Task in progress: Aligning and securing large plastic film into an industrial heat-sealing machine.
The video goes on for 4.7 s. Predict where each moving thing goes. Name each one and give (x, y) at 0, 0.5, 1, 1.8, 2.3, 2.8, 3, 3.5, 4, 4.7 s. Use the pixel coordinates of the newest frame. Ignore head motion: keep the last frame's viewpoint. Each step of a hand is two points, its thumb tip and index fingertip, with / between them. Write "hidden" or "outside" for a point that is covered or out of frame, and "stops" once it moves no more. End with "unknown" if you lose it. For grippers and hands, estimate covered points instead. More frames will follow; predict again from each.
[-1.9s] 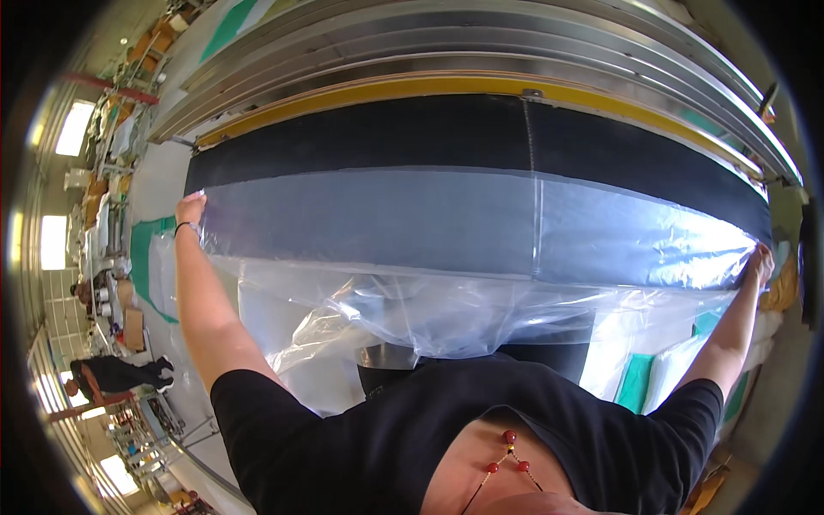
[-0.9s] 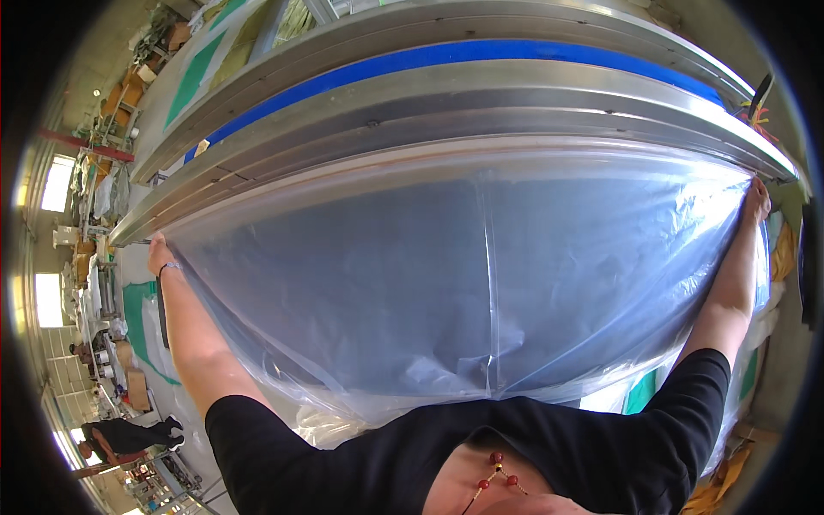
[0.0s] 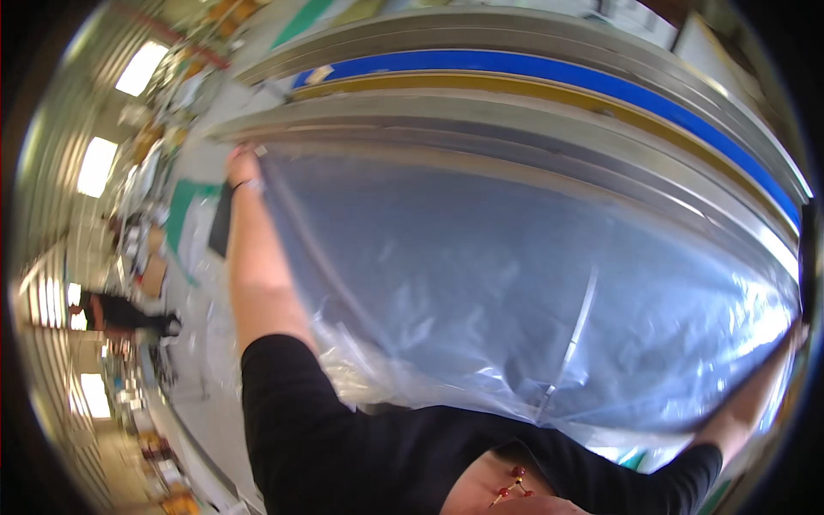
large clear plastic film: (502, 303) (527, 270) (486, 291) (524, 300) (285, 395) (374, 374) (420, 395) (374, 427) (344, 430) (344, 415)
left hand: (301, 137)/(300, 138) (299, 143)/(302, 148) (283, 147)/(281, 145) (463, 382)/(459, 379) (154, 350)/(152, 345) (359, 339)/(351, 339) (379, 374)/(375, 376) (348, 384)/(343, 363) (292, 356)/(305, 350) (320, 359)/(306, 352)

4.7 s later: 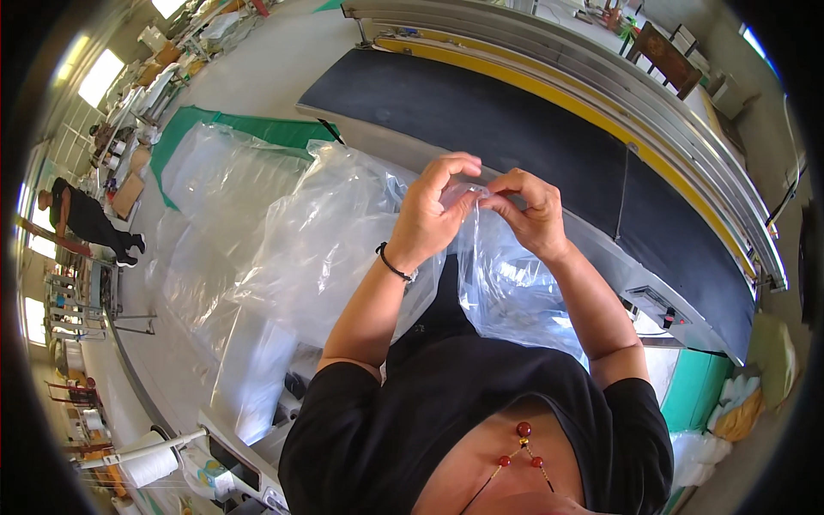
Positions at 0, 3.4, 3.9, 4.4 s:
large clear plastic film: (483, 264) (389, 290) (450, 216) (467, 178)
left hand: (478, 186)/(474, 171) (307, 305)/(306, 306) (271, 107)/(270, 113) (337, 54)/(324, 50)
right hand: (488, 203)/(494, 190) (717, 238)/(717, 238) (735, 295)/(735, 296) (722, 290)/(723, 289)

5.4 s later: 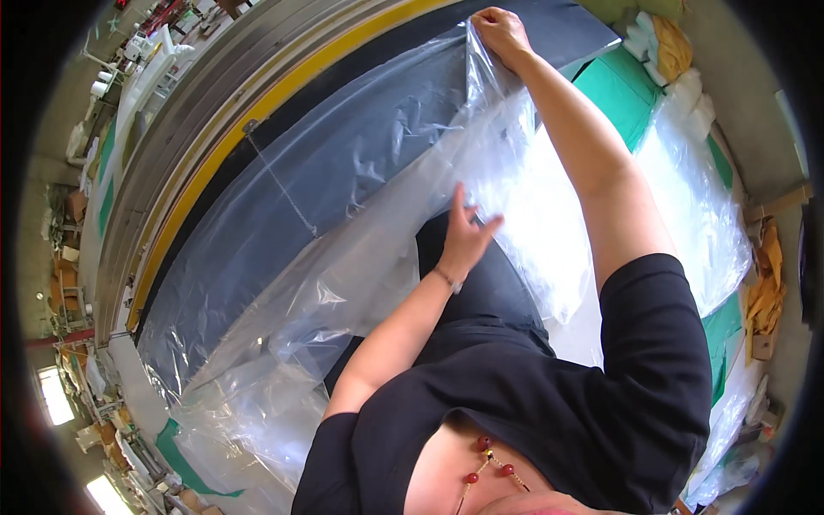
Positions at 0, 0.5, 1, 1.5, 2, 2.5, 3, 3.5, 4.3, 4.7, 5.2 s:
large clear plastic film: (367, 212) (364, 214) (330, 237) (297, 260) (290, 311) (300, 231) (284, 190) (312, 230) (329, 264) (289, 286) (318, 268)
left hand: (500, 220)/(481, 192) (368, 281)/(375, 234) (336, 315)/(322, 293) (239, 339)/(239, 318) (157, 430)/(154, 431) (188, 384)/(182, 395) (190, 292)/(182, 287) (188, 309)/(185, 303) (242, 371)/(255, 361) (148, 384)/(145, 394) (182, 308)/(168, 298)
right hand: (475, 17)/(474, 16) (471, 18)/(471, 16) (474, 14)/(475, 12) (475, 17)/(475, 17) (487, 10)/(487, 8) (471, 21)/(469, 22) (461, 13)/(458, 13) (501, 19)/(504, 23) (482, 12)/(479, 5) (495, 11)/(495, 11) (524, 18)/(526, 19)

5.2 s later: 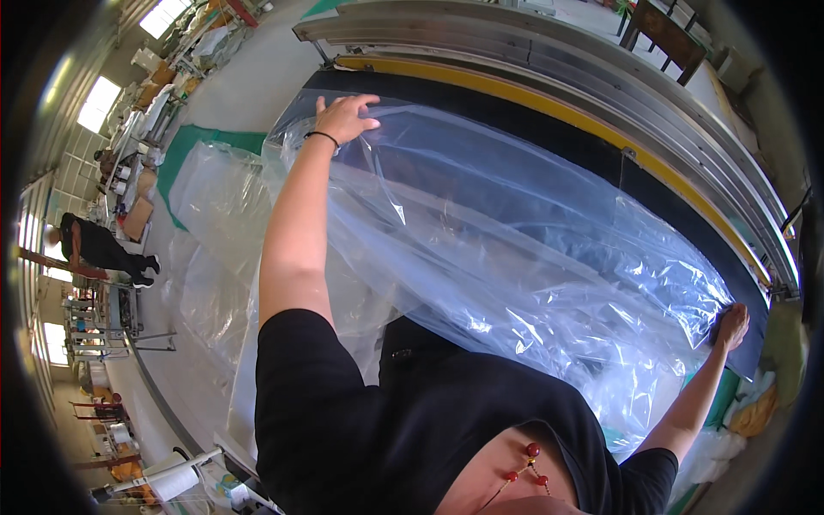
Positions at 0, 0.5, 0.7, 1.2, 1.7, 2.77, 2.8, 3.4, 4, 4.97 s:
large clear plastic film: (496, 251) (490, 258) (482, 259) (483, 255) (489, 247) (539, 262) (544, 261) (574, 229) (556, 239) (560, 240)
left hand: (372, 117)/(372, 95) (378, 149)/(384, 147) (352, 149)/(357, 147) (353, 134)/(347, 123) (307, 120)/(307, 121) (363, 92)/(363, 89) (354, 93)/(354, 90) (315, 34)/(317, 32) (361, 63)/(359, 63) (352, 64)/(348, 65)
right hand: (739, 305)/(738, 305) (737, 301)/(736, 301) (738, 302)/(737, 302) (737, 298)/(736, 298) (738, 293)/(737, 290) (740, 315)/(739, 315) (740, 312)/(739, 311) (780, 282)/(779, 280) (753, 262)/(752, 263) (748, 259)/(750, 262)

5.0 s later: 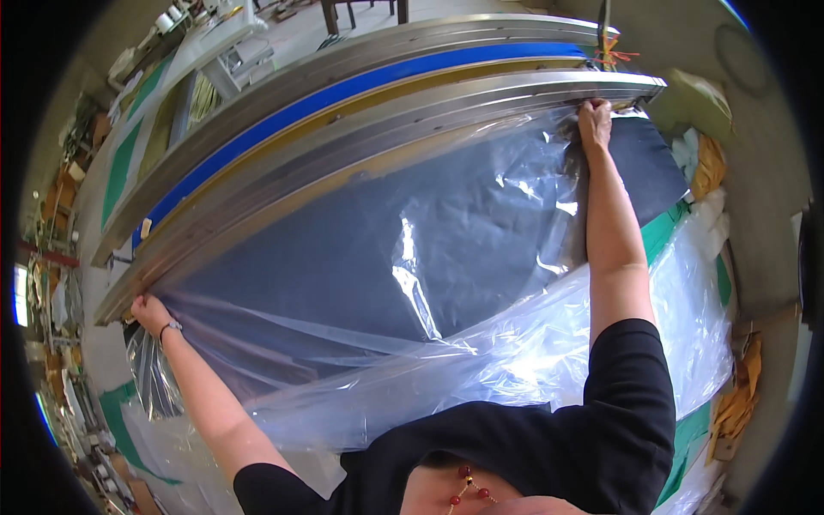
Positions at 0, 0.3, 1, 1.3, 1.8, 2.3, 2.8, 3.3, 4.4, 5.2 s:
large clear plastic film: (393, 296) (387, 286) (409, 299) (391, 335) (384, 342) (333, 379) (325, 422) (307, 439) (355, 315) (409, 321)
left hand: (145, 291)/(144, 292) (145, 291)/(143, 291) (248, 232)/(247, 229) (329, 214)/(327, 216) (295, 241)/(281, 242) (160, 339)/(168, 333) (222, 504)/(226, 507) (154, 482)/(159, 485) (115, 342)/(111, 344) (485, 390)/(490, 374)
right hand: (590, 100)/(594, 99) (584, 95)/(590, 95) (698, 145)/(696, 152) (662, 137)/(663, 127) (412, 201)/(416, 194) (544, 207)/(542, 202) (636, 142)/(635, 137) (615, 137)/(613, 134) (634, 143)/(635, 142) (607, 145)/(608, 140)

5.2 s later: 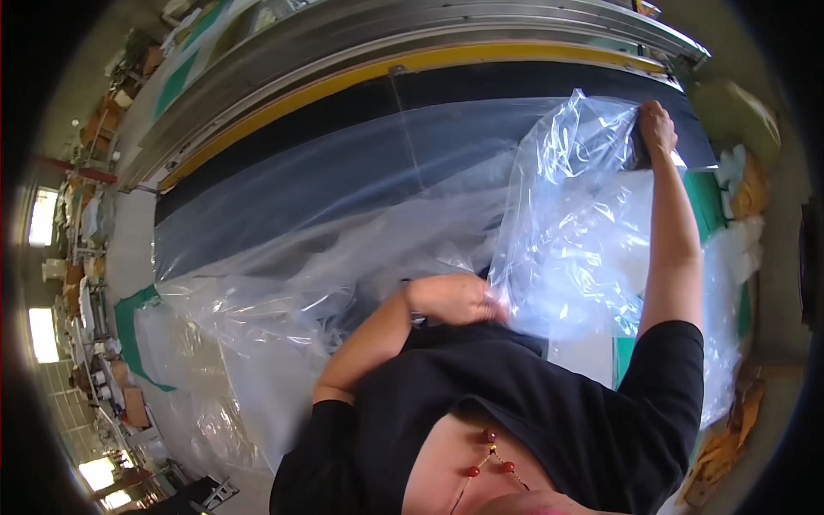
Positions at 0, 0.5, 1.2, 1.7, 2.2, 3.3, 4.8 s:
large clear plastic film: (425, 225) (423, 227) (378, 260) (376, 258) (357, 273) (430, 236) (418, 189)
left hand: (485, 300)/(494, 289) (283, 258)/(297, 253) (172, 296)/(168, 310) (179, 314)/(187, 303) (171, 295)/(157, 295) (190, 229)/(188, 227) (181, 179)/(180, 177)
right hand: (648, 106)/(650, 104) (650, 101)/(651, 100) (652, 101)/(653, 100) (656, 103)/(658, 102) (671, 112)/(673, 114) (659, 109)/(659, 106) (651, 67)/(656, 73)

